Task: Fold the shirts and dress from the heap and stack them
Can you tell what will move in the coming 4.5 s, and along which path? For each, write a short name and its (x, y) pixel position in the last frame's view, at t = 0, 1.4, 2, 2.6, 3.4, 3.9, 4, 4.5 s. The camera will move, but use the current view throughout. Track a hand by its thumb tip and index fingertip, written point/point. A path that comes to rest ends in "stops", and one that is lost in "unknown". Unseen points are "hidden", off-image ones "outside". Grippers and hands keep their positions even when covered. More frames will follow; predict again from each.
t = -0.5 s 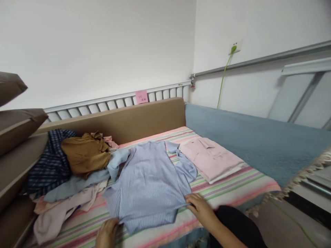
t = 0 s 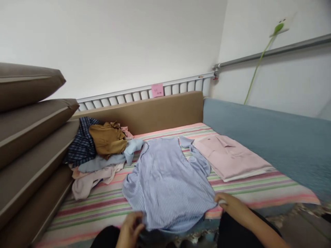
left hand: (138, 217)/(139, 213) (92, 194)/(90, 195) (125, 218)/(126, 215) (150, 214)/(147, 216) (153, 219)/(148, 218) (149, 221)/(148, 224) (148, 222)/(149, 223) (170, 243)/(166, 233)
right hand: (220, 200)/(215, 199) (178, 189)/(175, 179) (212, 184)/(209, 182) (200, 200)/(197, 199) (197, 200)/(199, 202) (195, 202)/(199, 205) (197, 200)/(200, 206) (203, 204)/(200, 203)

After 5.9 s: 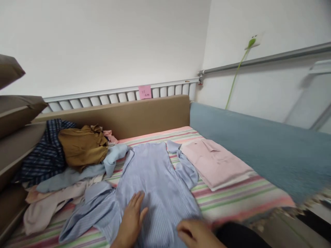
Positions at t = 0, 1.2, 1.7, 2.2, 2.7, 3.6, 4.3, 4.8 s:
plain light blue garment: (90, 172) (91, 154) (100, 165) (95, 168) stops
left hand: (146, 210)/(144, 196) (115, 145)/(115, 146) (126, 155)/(126, 156) (131, 151)/(129, 149) (141, 153)/(139, 149) (128, 185)/(125, 177) outside/(116, 237) (116, 239)/outside
right hand: (177, 233)/(175, 235) (158, 159)/(159, 153) (158, 158)/(159, 153) (150, 156)/(151, 151) (155, 150)/(157, 145) (163, 169)/(163, 163) (173, 219)/(166, 211) outside

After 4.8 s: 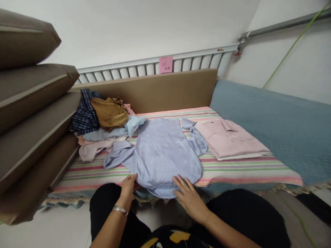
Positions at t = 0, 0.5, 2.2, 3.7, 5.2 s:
blue striped shirt: (164, 153) (165, 151) hidden (161, 156) (154, 153)
left hand: (138, 172)/(136, 177) (163, 199)/(163, 193) (172, 158)/(173, 151) (178, 108)/(175, 106) (140, 127)/(140, 124)
right hand: (180, 198)/(174, 194) (178, 187)/(179, 190) unknown

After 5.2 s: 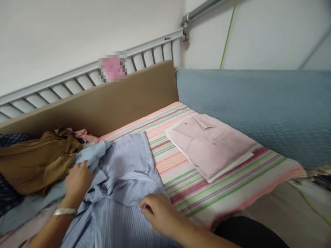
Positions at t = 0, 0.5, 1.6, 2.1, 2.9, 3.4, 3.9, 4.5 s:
blue striped shirt: (129, 193) (132, 182) (136, 196) (136, 196) (133, 198) (135, 198) (132, 201) (131, 205)
left hand: (92, 170)/(93, 165) (147, 140)/(146, 143) (149, 140)/(145, 135) (125, 163)/(126, 156) (62, 231)/(66, 224) (79, 218)/(77, 216) (52, 212)/(53, 217) (48, 206)/(47, 190)

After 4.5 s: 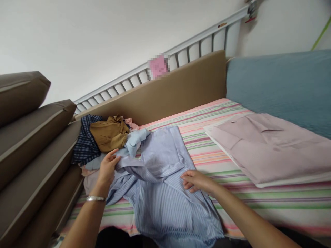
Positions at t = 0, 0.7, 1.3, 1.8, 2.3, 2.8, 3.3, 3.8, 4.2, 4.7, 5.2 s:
blue striped shirt: (164, 182) (167, 184) (168, 183) (165, 183) (166, 183) (165, 184) (165, 185) (166, 185) (167, 186) stops
left hand: (123, 156)/(119, 149) (118, 189)/(121, 188) (114, 179)/(116, 172) (114, 169)/(116, 162) (112, 162)/(115, 162) (122, 152)/(119, 154) (166, 157)/(161, 160) (176, 162)/(177, 159) (184, 185)/(180, 159) (165, 172)/(168, 157) (174, 173)/(171, 169)
right hand: (182, 177)/(182, 179) (182, 177)/(182, 179) (182, 176)/(182, 179) (182, 177)/(181, 177) (183, 178)/(181, 178) (183, 177)/(181, 178) (170, 178)/(173, 154) (176, 164)/(171, 166) (175, 167)/(172, 167) (177, 172)/(173, 157) (175, 171)/(172, 173)

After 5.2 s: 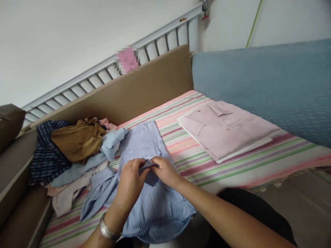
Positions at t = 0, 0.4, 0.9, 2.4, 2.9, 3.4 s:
blue striped shirt: (150, 183) (147, 182) (144, 180) (144, 176) (144, 162) (150, 156)
left hand: (148, 169)/(146, 166) (115, 163)/(114, 163) (93, 155)/(93, 157) unknown
right hand: (150, 166)/(148, 169) (156, 165)/(155, 167) (164, 180)/(164, 183) (169, 172)/(169, 174) (177, 182)/(171, 185) (173, 184)/(170, 187)

